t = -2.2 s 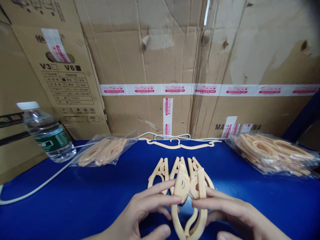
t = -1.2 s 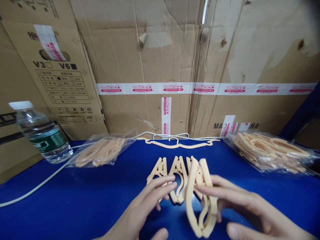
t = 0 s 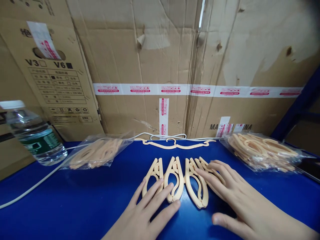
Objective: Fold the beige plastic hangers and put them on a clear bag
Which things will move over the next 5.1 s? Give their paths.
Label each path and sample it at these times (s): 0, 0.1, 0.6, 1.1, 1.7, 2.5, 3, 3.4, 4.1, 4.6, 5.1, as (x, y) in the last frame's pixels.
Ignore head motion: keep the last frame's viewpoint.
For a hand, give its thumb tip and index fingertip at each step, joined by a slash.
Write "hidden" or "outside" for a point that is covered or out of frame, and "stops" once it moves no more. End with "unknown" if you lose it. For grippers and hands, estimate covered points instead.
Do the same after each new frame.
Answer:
beige folding plastic hanger: (153, 175) (154, 175) (151, 175) (143, 167) (144, 164) (146, 163) (144, 170) stops
beige folding plastic hanger: (174, 179) (174, 179) (171, 174) (162, 166) stops
beige folding plastic hanger: (196, 183) (196, 183) (190, 180) (179, 168) (180, 167) (180, 166) (181, 169) stops
beige folding plastic hanger: (213, 177) (211, 175) (206, 172) (195, 164) (195, 162) (194, 160) (199, 169) stops
beige folding plastic hanger: (175, 145) (175, 145) (175, 145) (175, 145) (175, 145) (175, 145) (175, 145) (175, 146) (175, 146) (177, 140) (185, 155)
left hand: (172, 239)/(179, 204) outside/(180, 203) outside/(179, 195) (164, 228)/(170, 180) (159, 217)/(169, 182) (154, 214)/(168, 188) (150, 200)/(164, 183) (148, 196)/(162, 185) (145, 195)/(161, 185) (144, 190)/(157, 179) (136, 167)/(133, 161)
right hand: (212, 219)/(198, 171) (211, 229)/(195, 176) (199, 232)/(183, 181) (181, 202)/(173, 167) (183, 199)/(174, 171) (185, 195)/(178, 181) (201, 152)/(195, 150) (203, 144)/(196, 142) (197, 147)/(194, 149) (201, 143)/(201, 143) (220, 165)/(220, 167)

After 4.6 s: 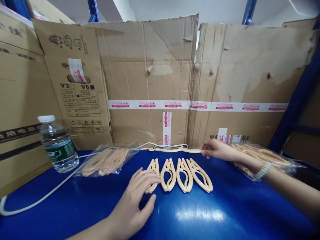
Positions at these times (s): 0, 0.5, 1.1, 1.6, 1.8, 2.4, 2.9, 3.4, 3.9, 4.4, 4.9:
beige folding plastic hanger: (180, 149) (187, 162) (181, 174) (175, 174) (175, 172) (177, 175) (177, 174) (181, 181) (183, 209) (180, 213) (185, 205)
left hand: (152, 194)/(163, 184) (144, 173)/(141, 168) (160, 191)/(159, 180) (162, 194)/(160, 198) (161, 191)/(156, 192) (160, 190)/(155, 190) (161, 189)/(154, 185) (161, 189)/(152, 179) (165, 194)/(157, 184) (169, 203)/(162, 199) (176, 223)/(180, 203)
right hand: (202, 153)/(202, 153) (218, 172)/(219, 174) (217, 188)/(211, 185) (217, 199)/(200, 187) (220, 198)/(202, 184) (231, 192)/(210, 181) (214, 184)/(205, 175) (220, 173)/(215, 169) (211, 183)/(204, 173) outside/(192, 215) (213, 238)/(192, 207)

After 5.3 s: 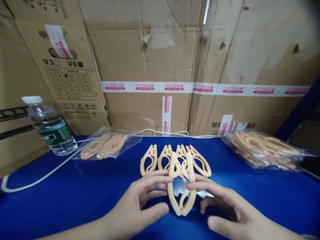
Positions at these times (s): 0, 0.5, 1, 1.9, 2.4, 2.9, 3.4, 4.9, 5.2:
beige folding plastic hanger: (149, 161) (149, 161) (149, 161) (149, 161) (151, 158) (150, 150) (150, 144) stops
beige folding plastic hanger: (166, 158) (166, 158) (166, 158) (166, 158) (166, 159) (165, 150) (164, 143) stops
beige folding plastic hanger: (182, 157) (182, 157) (182, 157) (182, 157) (182, 157) (182, 152) (178, 145) stops
beige folding plastic hanger: (199, 161) (199, 161) (199, 161) (199, 161) (200, 161) (195, 150) (190, 143) (191, 146) (191, 146)
beige folding plastic hanger: (182, 185) (189, 194) (226, 160) (219, 163) (222, 161) (216, 153) (209, 147) stops
clear plastic bag: (109, 143) (109, 143) (109, 143) (109, 143) (109, 143) (109, 143) (109, 143) (195, 197) (197, 201)
left hand: (169, 206)/(175, 181) outside/(182, 188) (169, 224)/(179, 182) (158, 205)/(170, 184) (169, 203)/(175, 168) (179, 178)/(174, 155) (174, 165)/(173, 148) (166, 208)/(178, 223) (177, 231)/(183, 232)
right hand: (208, 218)/(190, 188) (213, 218)/(193, 194) (219, 153)/(219, 158) (217, 164)/(213, 153) (199, 197)/(188, 163) (188, 180)/(182, 155) (183, 171)/(180, 147) (209, 156)/(201, 148) (196, 197)/(183, 167)

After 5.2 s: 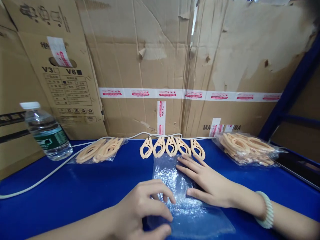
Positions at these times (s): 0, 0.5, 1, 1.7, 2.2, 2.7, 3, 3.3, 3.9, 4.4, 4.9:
beige folding plastic hanger: (198, 149) (198, 149) (198, 149) (198, 149) (198, 149) (198, 149) (198, 149) (198, 149) (198, 149) (199, 151) (216, 155)
clear plastic bag: (187, 195) (188, 197) (188, 199) (192, 195) (191, 195) (193, 199) (192, 197) (193, 199) (191, 194) (188, 194) (186, 194)
left hand: (169, 221)/(175, 222) (168, 221)/(182, 227) (174, 230)/(182, 234) (167, 222)/(186, 227) (165, 221)/(186, 226) (165, 223)/(185, 228) (167, 221)/(184, 227) (165, 222)/(184, 227) (166, 223)/(185, 226) (165, 222)/(181, 220) (168, 218)/(178, 216)
right hand: (187, 193)/(176, 166) (193, 159)/(185, 152) (196, 158)/(190, 158) (197, 150)/(195, 147) (194, 147)/(195, 152) (185, 148)/(191, 153) (182, 143)/(185, 149) (181, 151)/(186, 157) (179, 148)/(180, 147) (204, 149)/(191, 147) (223, 153)/(217, 152)

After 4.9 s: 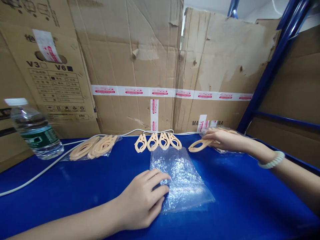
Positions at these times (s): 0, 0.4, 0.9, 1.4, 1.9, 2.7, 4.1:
beige folding plastic hanger: (175, 141) (175, 141) (175, 141) (175, 141) (175, 141) (186, 144) (156, 175)
beige folding plastic hanger: (201, 145) (204, 156) (181, 180) (180, 161) (181, 170) stops
clear plastic bag: (178, 179) (178, 179) (172, 170) (168, 173) (175, 192) stops
left hand: (163, 196)/(170, 193) (162, 195)/(172, 188) (161, 197)/(173, 184) (162, 198)/(174, 187) (159, 196)/(166, 189) (157, 207)/(165, 199) (156, 215)/(161, 186)
right hand: (207, 144)/(203, 143) (219, 159)/(210, 154) (184, 210)/(178, 207) (174, 180)/(176, 183) (180, 141)/(169, 138) (196, 143)/(194, 146) (161, 204)/(157, 197)

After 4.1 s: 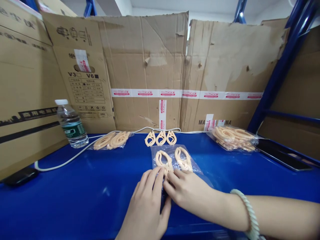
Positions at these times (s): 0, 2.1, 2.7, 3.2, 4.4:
beige folding plastic hanger: (161, 138) (161, 138) (161, 138) (161, 139) (191, 192)
beige folding plastic hanger: (171, 138) (190, 192) (184, 160) stops
left hand: (164, 193)/(168, 170) (167, 199)/(174, 174) (167, 198)/(176, 177) (162, 197)/(172, 192) (157, 189)/(169, 179)
right hand: (169, 186)/(165, 181) (209, 214)/(195, 219) (185, 177)/(188, 179) (170, 137)/(160, 134) (239, 223)/(204, 209)

